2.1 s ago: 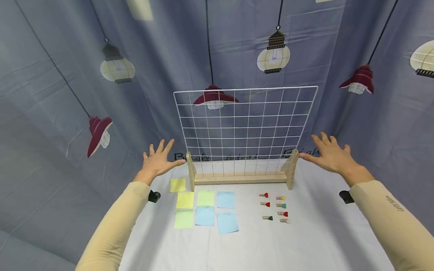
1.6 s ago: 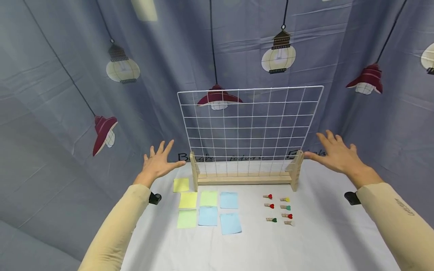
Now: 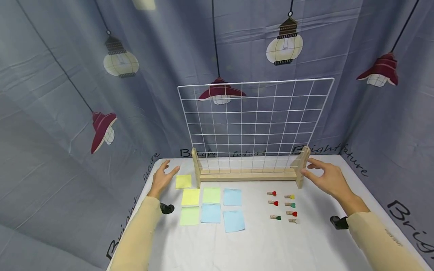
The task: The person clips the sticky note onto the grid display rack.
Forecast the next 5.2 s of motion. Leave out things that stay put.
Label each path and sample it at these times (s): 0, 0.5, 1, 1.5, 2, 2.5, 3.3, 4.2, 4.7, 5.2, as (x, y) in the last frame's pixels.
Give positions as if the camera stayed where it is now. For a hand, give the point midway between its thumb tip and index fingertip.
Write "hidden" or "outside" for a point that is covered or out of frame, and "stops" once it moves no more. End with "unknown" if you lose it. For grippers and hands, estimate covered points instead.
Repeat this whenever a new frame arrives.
yellow sticky note: (184, 181) (184, 181) (184, 181) (184, 181) (184, 181) (184, 181) (185, 179) (188, 173) stops
left hand: (179, 163) (179, 168) (180, 172) (180, 176) (181, 178) (183, 178) (181, 176) (184, 168) stops
right hand: (311, 166) (302, 175) (296, 183) (294, 189) (295, 194) (294, 195) (299, 196) stops

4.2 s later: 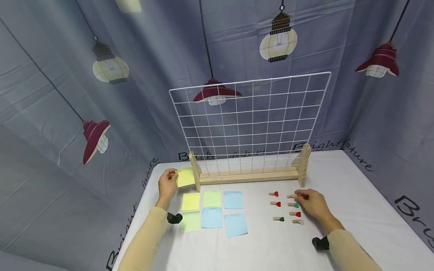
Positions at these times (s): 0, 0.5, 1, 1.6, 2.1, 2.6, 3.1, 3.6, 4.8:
yellow sticky note: (186, 177) (186, 178) (186, 179) (190, 178) (194, 177) (196, 177) (200, 175) (202, 170) (206, 163)
wooden clip with yellow heart: (292, 196) (292, 197) (292, 196) (294, 195) (300, 192) (300, 186) (299, 181) (295, 174) (279, 166)
left hand: (182, 172) (182, 173) (182, 174) (187, 173) (191, 172) (193, 171) (196, 168) (198, 163) (203, 157)
right hand: (302, 196) (302, 196) (302, 196) (303, 195) (310, 192) (309, 185) (306, 179) (303, 171) (285, 162)

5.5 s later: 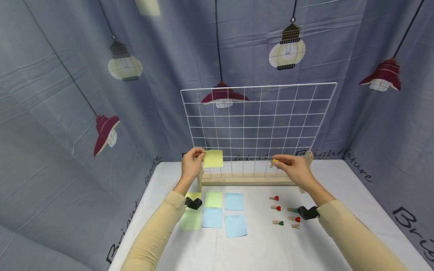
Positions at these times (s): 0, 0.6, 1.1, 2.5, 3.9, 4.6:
yellow sticky note: (214, 159) (216, 154) (218, 151) (220, 137) (221, 130) (223, 129)
wooden clip with yellow heart: (273, 163) (263, 155) (259, 150) (240, 131) (228, 122) (226, 117)
left hand: (210, 152) (212, 148) (213, 145) (216, 130) (217, 123) (218, 122)
right hand: (279, 160) (269, 153) (265, 148) (248, 127) (235, 118) (231, 112)

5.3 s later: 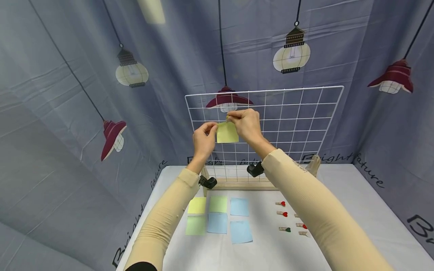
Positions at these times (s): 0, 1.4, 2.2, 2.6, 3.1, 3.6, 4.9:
left hand: (222, 125) (222, 124) (222, 125) (221, 126) (220, 131) (220, 136) (219, 151)
right hand: (232, 115) (231, 113) (234, 116) (239, 119) (245, 127) (257, 131) (290, 149)

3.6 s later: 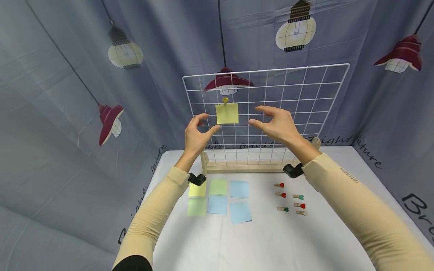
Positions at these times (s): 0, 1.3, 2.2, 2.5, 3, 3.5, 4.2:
left hand: (220, 121) (219, 137) (209, 147) (205, 153) (198, 162) (197, 171) (198, 178)
right hand: (258, 115) (292, 134) (300, 148) (305, 153) (307, 162) (307, 164) (308, 167)

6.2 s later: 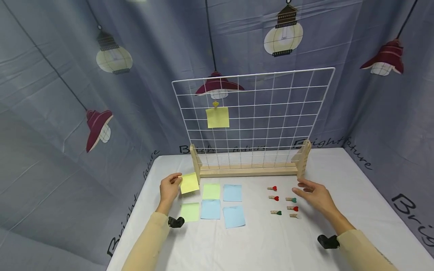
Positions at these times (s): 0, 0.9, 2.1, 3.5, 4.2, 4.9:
yellow sticky note: (189, 183) (196, 181) (207, 182) (212, 180) (213, 179) (216, 177)
wooden clip with teal heart: (291, 199) (291, 199) (290, 199) (289, 190) (291, 185) (289, 178)
left hand: (187, 176) (193, 175) (204, 173) (211, 171) (212, 169) (216, 168)
right hand: (301, 184) (299, 192) (300, 198) (299, 191) (299, 184) (295, 175)

